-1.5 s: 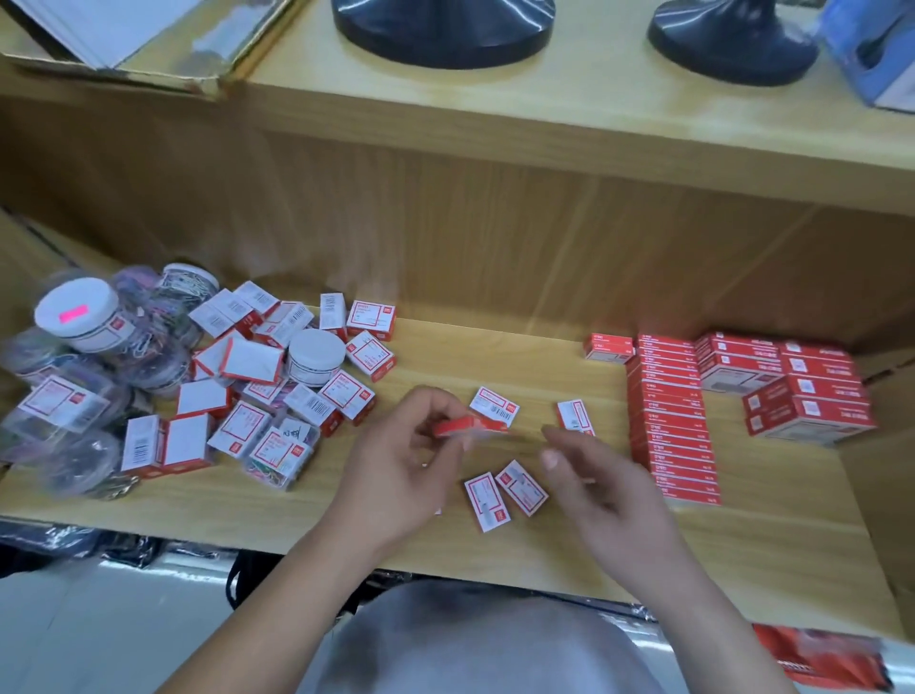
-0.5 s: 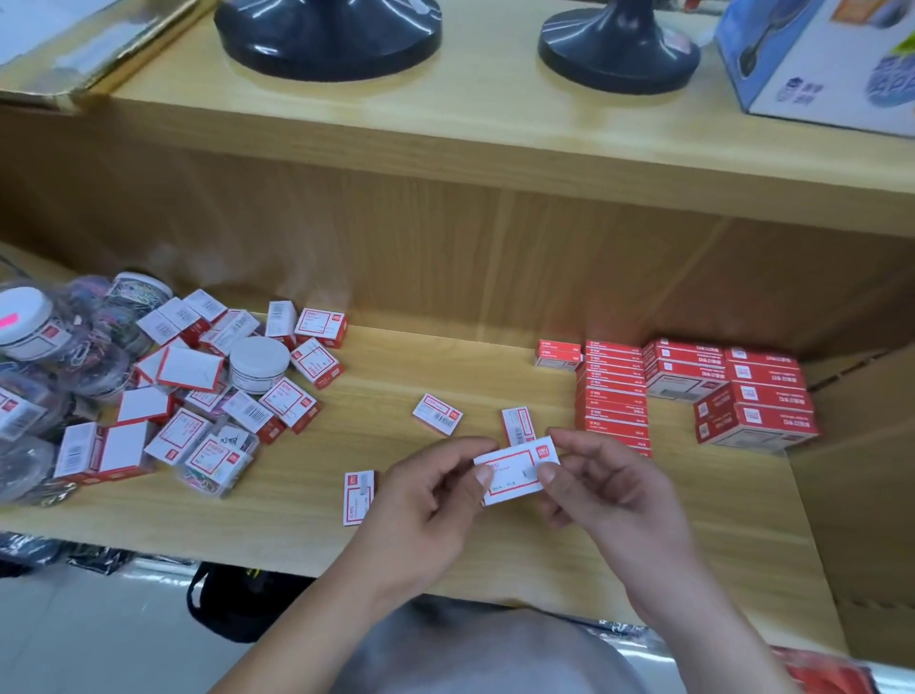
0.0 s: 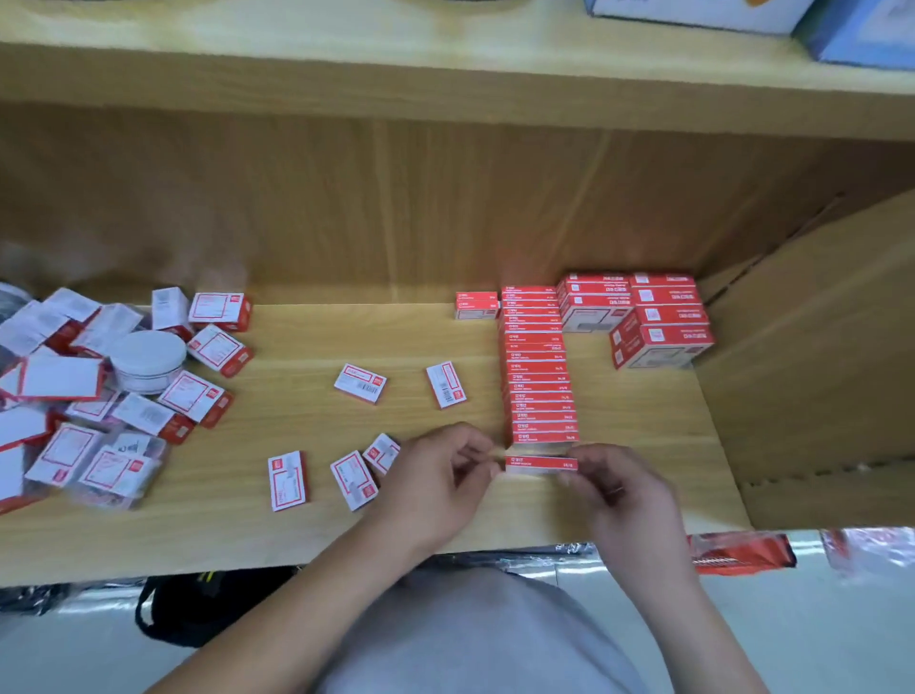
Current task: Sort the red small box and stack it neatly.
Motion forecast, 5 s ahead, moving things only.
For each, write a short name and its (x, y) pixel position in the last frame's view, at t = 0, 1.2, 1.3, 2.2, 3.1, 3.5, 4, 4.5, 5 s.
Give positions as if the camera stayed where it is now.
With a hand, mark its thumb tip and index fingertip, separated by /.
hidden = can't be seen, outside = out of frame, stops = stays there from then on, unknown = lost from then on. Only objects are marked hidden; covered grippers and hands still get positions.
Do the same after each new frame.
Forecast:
long red and white staple box: (542, 465) (517, 455) (480, 466) (540, 461) (548, 450) stops
small red and white staple box: (383, 455) (383, 455) (383, 455) (383, 455) (383, 455) (383, 455) (394, 469) (410, 470) (409, 468)
left hand: (490, 467)/(497, 461) (338, 495)/(348, 474) (310, 495)/(307, 468) (516, 484)/(503, 454) (517, 464)/(511, 442) (308, 489)/(308, 453) (300, 511)/(285, 462) (293, 496)/(276, 437) (280, 500)/(286, 454)
right hand: (562, 480)/(562, 462) (553, 480)/(556, 470) (522, 471)/(538, 448) (554, 477)/(564, 465) (567, 461)/(555, 446) (549, 488)/(546, 481) (392, 491)/(406, 453) (413, 486)/(419, 465) (416, 483)/(420, 463)

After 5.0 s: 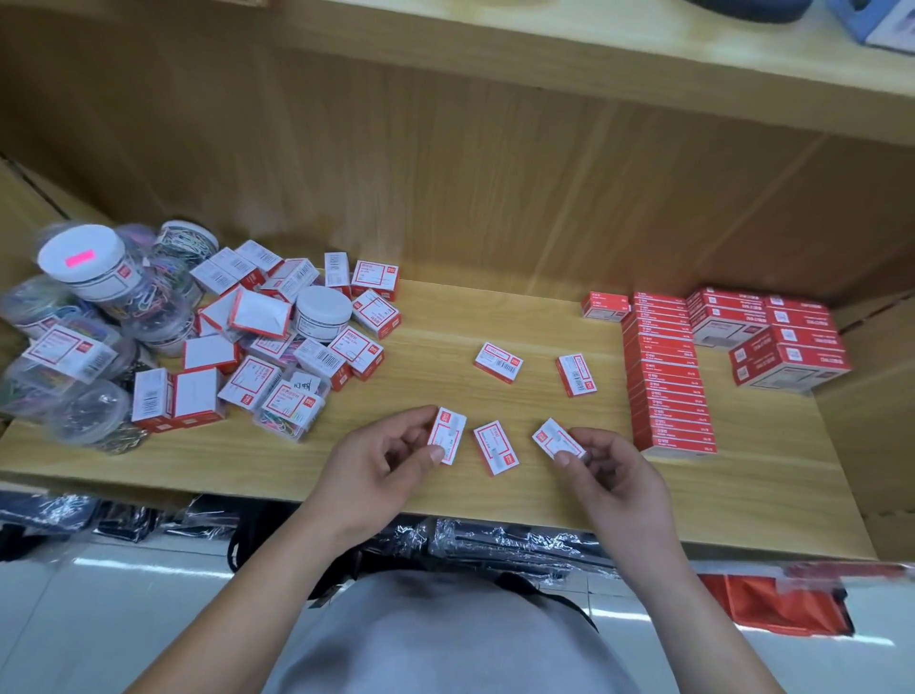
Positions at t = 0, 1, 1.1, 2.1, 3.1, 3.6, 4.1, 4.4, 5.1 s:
small red and white staple box: (446, 435) (518, 445) (524, 446) (508, 458) (563, 447) (559, 429) (602, 331) (609, 330) (611, 330)
small red and white staple box: (495, 446) (495, 446) (495, 446) (571, 451) (564, 437) (556, 418) (600, 325) (605, 321) (609, 322)
small red and white staple box: (558, 441) (574, 432) (568, 423) (576, 427) (570, 427) (559, 408) (604, 315) (609, 312) (611, 313)
left hand: (442, 450)/(444, 412) (502, 441)/(519, 426) (504, 444)/(522, 423) (498, 461)/(504, 433) (558, 458)/(561, 416) (556, 443)/(551, 418) (593, 343)/(599, 318) (603, 339)/(592, 338) (558, 327)/(556, 306)
right hand: (560, 457)/(566, 438) (564, 416)/(575, 389) (554, 418)/(571, 399) (570, 467)/(591, 426) (591, 472)/(591, 423) (579, 444)/(560, 413) (661, 339)/(656, 333) (664, 337)/(657, 334) (639, 359)/(631, 351)

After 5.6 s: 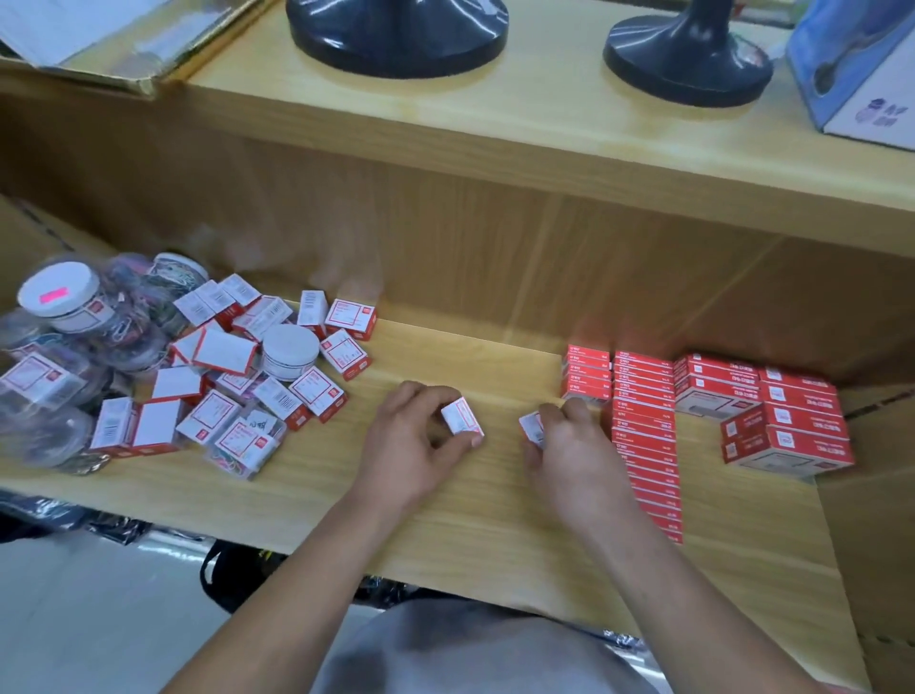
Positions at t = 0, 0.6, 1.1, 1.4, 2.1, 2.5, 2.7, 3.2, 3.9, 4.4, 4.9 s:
small red and white staple box: (462, 418) (495, 446) (520, 449) (560, 439) (563, 434) (582, 404) (587, 400) (594, 400) (594, 400) (594, 400) hidden
small red and white staple box: (533, 428) (556, 444) (588, 445) (634, 445) (657, 449) (664, 446) (650, 431) (578, 419) (590, 411) (603, 412) hidden
left hand: (477, 435)/(460, 402) (500, 458)/(504, 439) (524, 458)/(524, 435) (559, 430)/(560, 421) (565, 440)/(557, 424) (568, 413)/(572, 396) (577, 411)/(575, 392) (556, 426)/(560, 411) (581, 416)/(560, 384) (556, 429)/(548, 402) (310, 462)/(317, 437)
right hand: (527, 439)/(539, 421) (572, 452)/(560, 410) (583, 470)/(584, 439) (631, 454)/(626, 426) (651, 465)/(654, 427) (664, 458)/(678, 430) (650, 450)/(655, 428) (613, 421)/(613, 387) (640, 448)/(645, 426) (626, 451)/(621, 428) (369, 475)/(367, 439)

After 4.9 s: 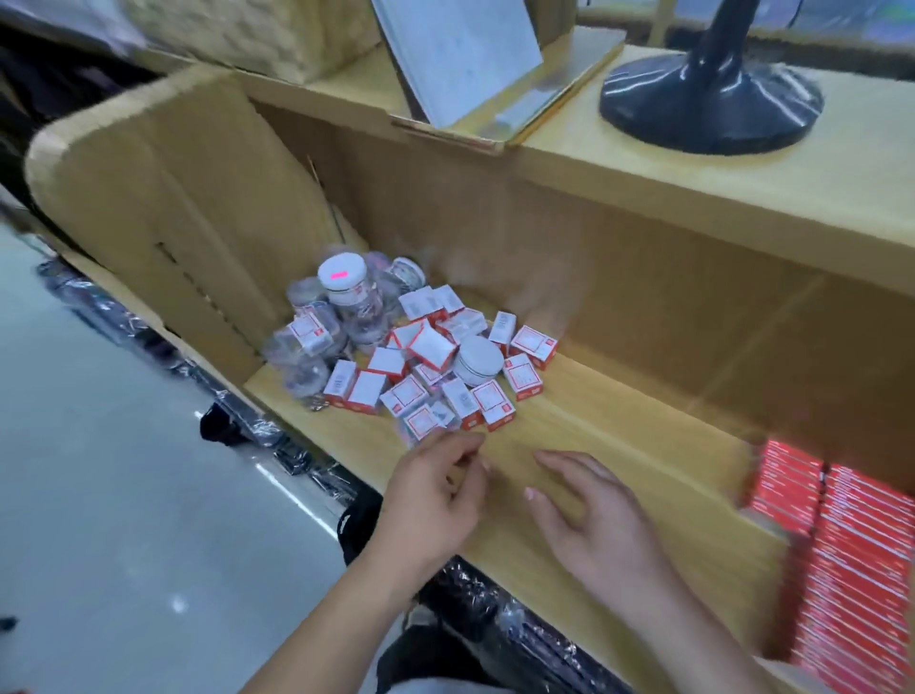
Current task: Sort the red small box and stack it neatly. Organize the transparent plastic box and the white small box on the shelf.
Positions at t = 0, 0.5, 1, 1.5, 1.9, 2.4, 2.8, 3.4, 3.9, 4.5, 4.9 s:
square clear plastic box with label: (422, 424) (413, 417) (462, 430) (457, 429) (457, 429) (457, 429) (457, 429) (457, 429) (457, 429) hidden hidden
square clear plastic box with label: (312, 332) (312, 332) (312, 332) (312, 332) (312, 332) (312, 332) (321, 326) (352, 333) (348, 336) (449, 378) (475, 396)
clear tub of coloured paper clips: hidden (281, 346) (281, 346) (281, 346) (281, 346) (281, 346) (290, 354) (304, 369) (317, 381) (320, 387) (343, 394)
clear tub of silver paper clips: (305, 378) (305, 378) (305, 378) (309, 370) (338, 388) (380, 384) (383, 376) (392, 365) (389, 363) stops
clear tub of coloured paper clips: (306, 293) (306, 293) (306, 293) (306, 293) (306, 293) (306, 293) (309, 293) (359, 293) stops
white and red carton: (340, 381) (333, 373) (353, 375) (353, 375) (361, 382) (394, 396) (396, 399) stops
white and red carton: (522, 375) (522, 375) (540, 377) (559, 376) stops
square clear plastic box with label: (403, 396) (403, 396) (448, 401) (465, 403) (465, 403) hidden hidden hidden hidden hidden hidden
left hand: (481, 461)/(491, 441) (385, 434)/(391, 391) (427, 450)/(444, 403) (317, 403)/(320, 379) (311, 410)/(310, 366) (280, 364)/(259, 314) (308, 351)/(301, 295) (354, 367)/(343, 303) (326, 409)/(318, 342) (333, 419)/(335, 357) (366, 435)/(338, 361)
right hand: (530, 492)/(530, 459) (383, 420)/(443, 358) (450, 430)/(516, 392) (397, 435)/(414, 410) (345, 423)/(367, 383) (367, 391)/(394, 362) (337, 363)/(387, 321) (364, 350)/(408, 308) (336, 366)/(359, 325) (440, 411)/(466, 369) (467, 429)/(501, 387)

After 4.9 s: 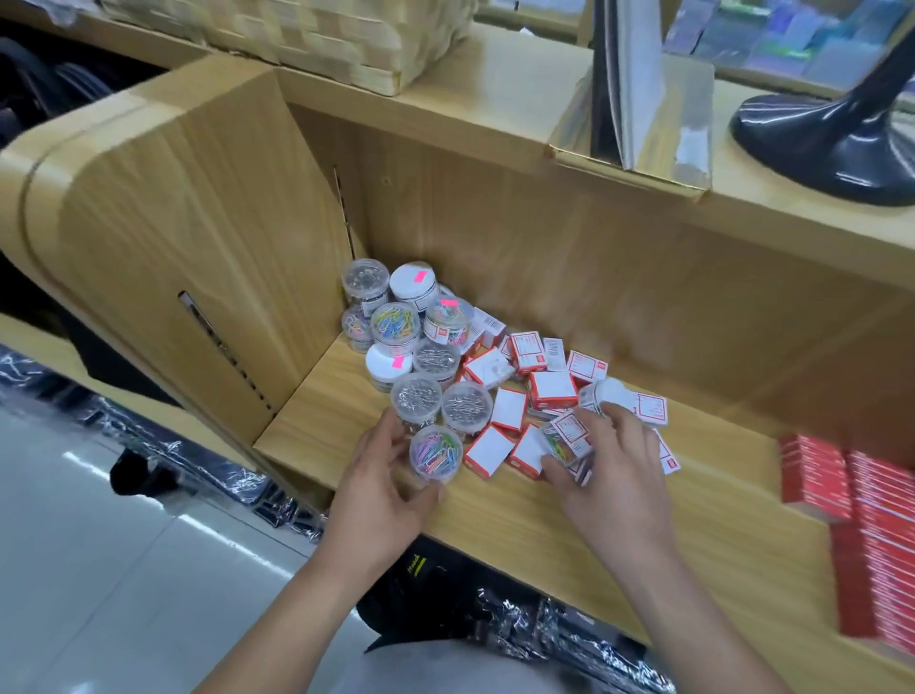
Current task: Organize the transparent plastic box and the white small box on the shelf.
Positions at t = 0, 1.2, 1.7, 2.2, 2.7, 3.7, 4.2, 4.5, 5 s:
square clear plastic box with label: (572, 435) (561, 415) stops
clear tub of coloured paper clips: (395, 325) (394, 325) (396, 352) (410, 347) (402, 341) (402, 341) (403, 336) (365, 281) (370, 268)
white-lidded jar with pink sticker: (413, 285) (413, 285) (413, 285) (413, 285) (399, 287) (429, 300) (458, 317) (447, 325) (448, 325)
white-lidded jar with pink sticker: (389, 363) (390, 366) (395, 369) (401, 372) stops
clear tub of silver pins: (366, 282) (366, 282) (366, 282) (366, 282) (371, 267) (362, 383) stops
clear tub with pink sticker: (448, 319) (433, 306) (488, 335) (490, 329) stops
clear tub of silver paper clips: (436, 359) (429, 354) (453, 370) (463, 367) (460, 367) stops
left hand: (439, 489)/(422, 415) (399, 363)/(382, 296) (403, 374)/(387, 344) (414, 372)/(399, 327) (372, 322)/(368, 259) (380, 394)/(362, 354) (419, 364)/(397, 340) (378, 309)/(363, 287) (360, 306)/(357, 269)
right hand: (549, 466)/(578, 418) (393, 367)/(430, 300) (457, 362)/(494, 323) (445, 371)/(461, 347) (395, 312)/(403, 282) (431, 315)/(445, 306) (453, 339)/(470, 327) (438, 342)/(459, 321) (439, 353)/(456, 319)

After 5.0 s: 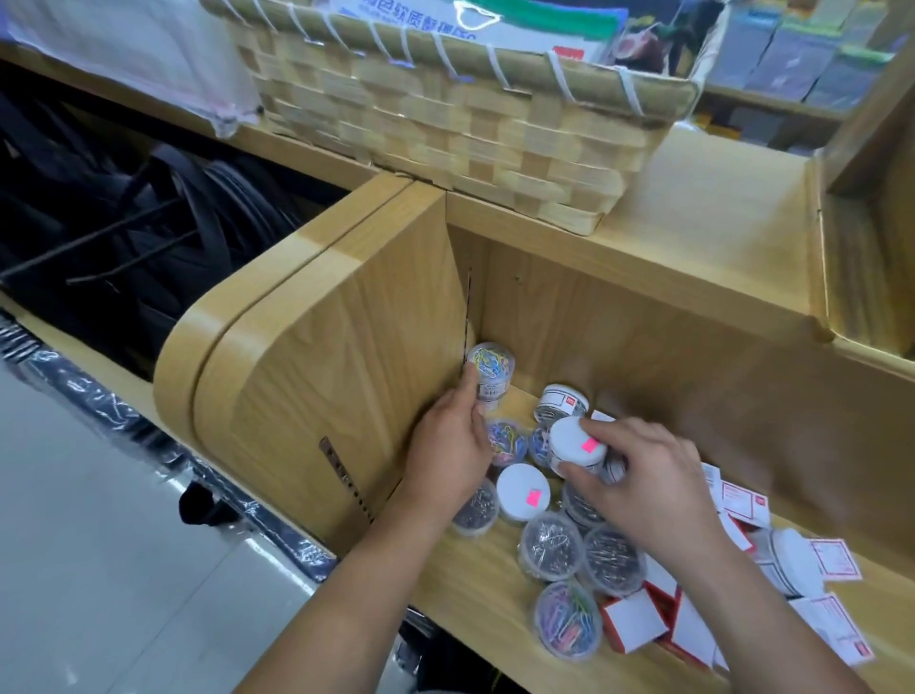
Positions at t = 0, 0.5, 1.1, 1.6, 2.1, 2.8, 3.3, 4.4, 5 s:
white-lidded jar with pink sticker: (578, 445) (583, 490) (579, 481) (594, 489) (656, 478) (625, 462) (635, 485) (627, 465) (635, 463)
white-lidded jar with pink sticker: (522, 492) (522, 492) (522, 492) (522, 492) (522, 492) (522, 492) (522, 492) (513, 414) (535, 387)
clear tub of silver pins: (475, 507) (481, 527) (485, 534) stops
white-lidded jar of clips: (560, 406) (560, 406) (560, 406) (560, 406) (562, 410) (478, 449) (542, 399) (534, 408) (534, 408)
clear tub of coloured paper clips: (505, 442) (505, 442) (458, 424) (463, 421) (463, 421) (463, 421) (463, 421) hidden hidden
left hand: (474, 409)/(470, 364) (494, 539)/(482, 500) (496, 480)/(474, 427) (464, 496)/(470, 470) (565, 398)/(537, 397) (486, 459)/(472, 427) (539, 418)/(530, 405) (520, 445)/(503, 412) (534, 420)/(530, 391)
right hand: (562, 473)/(581, 433) (572, 511)/(596, 480) (539, 468)/(549, 443) (571, 507)/(589, 467) (622, 487)/(647, 451) (592, 476)/(614, 439) (601, 497)/(625, 461) (596, 478)/(619, 449) (601, 481)/(625, 450)

